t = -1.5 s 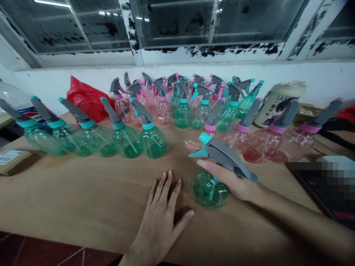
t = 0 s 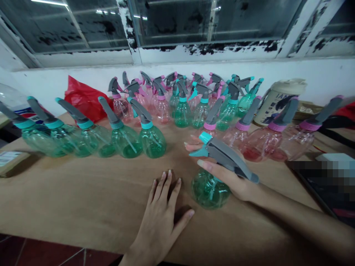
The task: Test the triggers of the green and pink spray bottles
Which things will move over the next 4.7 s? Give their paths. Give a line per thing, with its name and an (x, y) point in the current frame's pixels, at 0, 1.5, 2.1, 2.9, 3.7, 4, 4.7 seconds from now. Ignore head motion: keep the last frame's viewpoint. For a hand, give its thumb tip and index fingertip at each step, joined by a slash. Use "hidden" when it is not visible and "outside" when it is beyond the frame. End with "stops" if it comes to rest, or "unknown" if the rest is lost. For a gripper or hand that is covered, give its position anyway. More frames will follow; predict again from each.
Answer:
green spray bottle: (213, 179) (214, 181) (215, 181) (214, 182) (215, 182) (212, 179) (179, 141)
right hand: (198, 165)/(190, 149) (199, 167)/(190, 150) (200, 165)/(197, 166) (197, 174)/(187, 154) (211, 201)/(214, 165) (211, 200)/(218, 168) (174, 152)/(188, 136)

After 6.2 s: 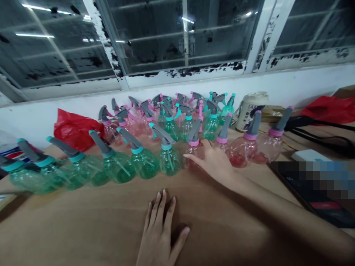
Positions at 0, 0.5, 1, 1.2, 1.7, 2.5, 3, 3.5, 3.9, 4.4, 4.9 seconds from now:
pink spray bottle: (193, 150) (202, 189) (209, 209) (222, 215) (215, 213) (215, 202) (215, 202) (212, 200) (210, 195) (214, 195) (213, 193)
left hand: (181, 225)/(175, 198) (202, 221)/(184, 186) (211, 231)/(189, 193) (224, 237)/(199, 195) (213, 237)/(189, 194) (192, 234)/(183, 203) (191, 234)/(183, 202) (191, 234)/(183, 204) (191, 225)/(186, 198) stops
right hand: (188, 154)/(199, 144) (208, 203)/(197, 173) (222, 227)/(198, 169) (208, 221)/(193, 173) (205, 195)/(192, 197) (202, 192)/(197, 190) (201, 190)/(193, 184) (198, 187)/(190, 187) (198, 182)/(189, 177) (199, 179)/(201, 186) (200, 183)/(195, 179)

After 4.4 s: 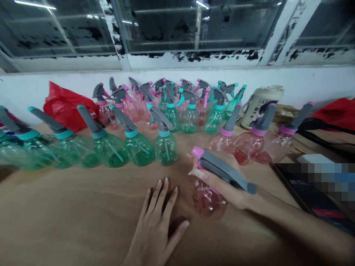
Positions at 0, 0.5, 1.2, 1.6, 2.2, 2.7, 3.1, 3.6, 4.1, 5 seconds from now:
right hand: (195, 171)/(197, 178) (196, 175)/(190, 170) (197, 171)/(197, 177) (198, 175)/(191, 167) (195, 177)/(191, 173) (197, 174)/(191, 171) (196, 176)/(187, 164) (195, 177)/(190, 170) (196, 176)/(189, 166) (191, 193)/(192, 182)

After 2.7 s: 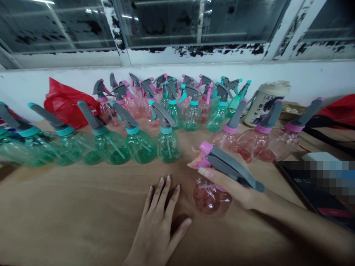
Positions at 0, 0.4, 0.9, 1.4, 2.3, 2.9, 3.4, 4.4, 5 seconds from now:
pink spray bottle: (215, 186) (215, 185) (215, 185) (215, 185) (216, 186) (213, 184) (206, 163) (196, 137) (197, 138)
right hand: (201, 171)/(195, 169) (200, 174)/(191, 161) (198, 174)/(193, 167) (199, 174)/(192, 164) (195, 191)/(195, 180) (212, 196)/(210, 170) (205, 172)/(214, 153) (195, 145)/(207, 129) (225, 136)/(238, 124)

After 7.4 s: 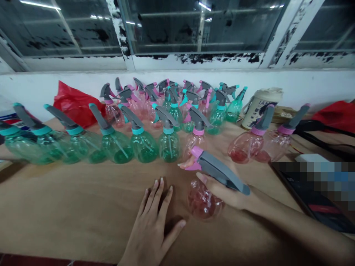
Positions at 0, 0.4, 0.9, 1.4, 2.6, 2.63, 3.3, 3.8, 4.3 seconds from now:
left hand: (178, 218)/(173, 188) (177, 217)/(172, 187) (176, 217)/(172, 187) (178, 214)/(173, 187) (180, 207)/(175, 183) stops
right hand: (198, 178)/(183, 172) (192, 188)/(185, 175) (195, 179)/(188, 175) (194, 180)/(186, 174) (192, 182)/(184, 170) (193, 182)/(184, 170) (194, 181)/(184, 167) (195, 180)/(197, 183) (195, 179)/(184, 167)

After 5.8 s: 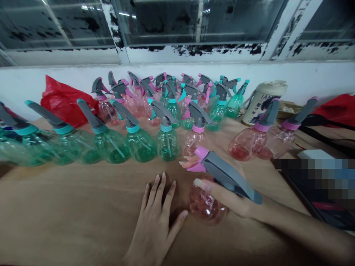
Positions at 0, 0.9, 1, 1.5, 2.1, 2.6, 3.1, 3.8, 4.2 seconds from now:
pink spray bottle: (211, 192) (212, 193) (212, 193) (213, 193) (215, 193) (221, 190) (230, 145) (224, 136) (224, 134)
left hand: (180, 208)/(176, 184) (181, 209)/(175, 183) (180, 209)/(175, 183) (181, 208)/(176, 183) (182, 208)/(176, 184) (181, 208)/(176, 184) (178, 206)/(175, 182) (175, 203)/(176, 179) (190, 204)/(193, 180)

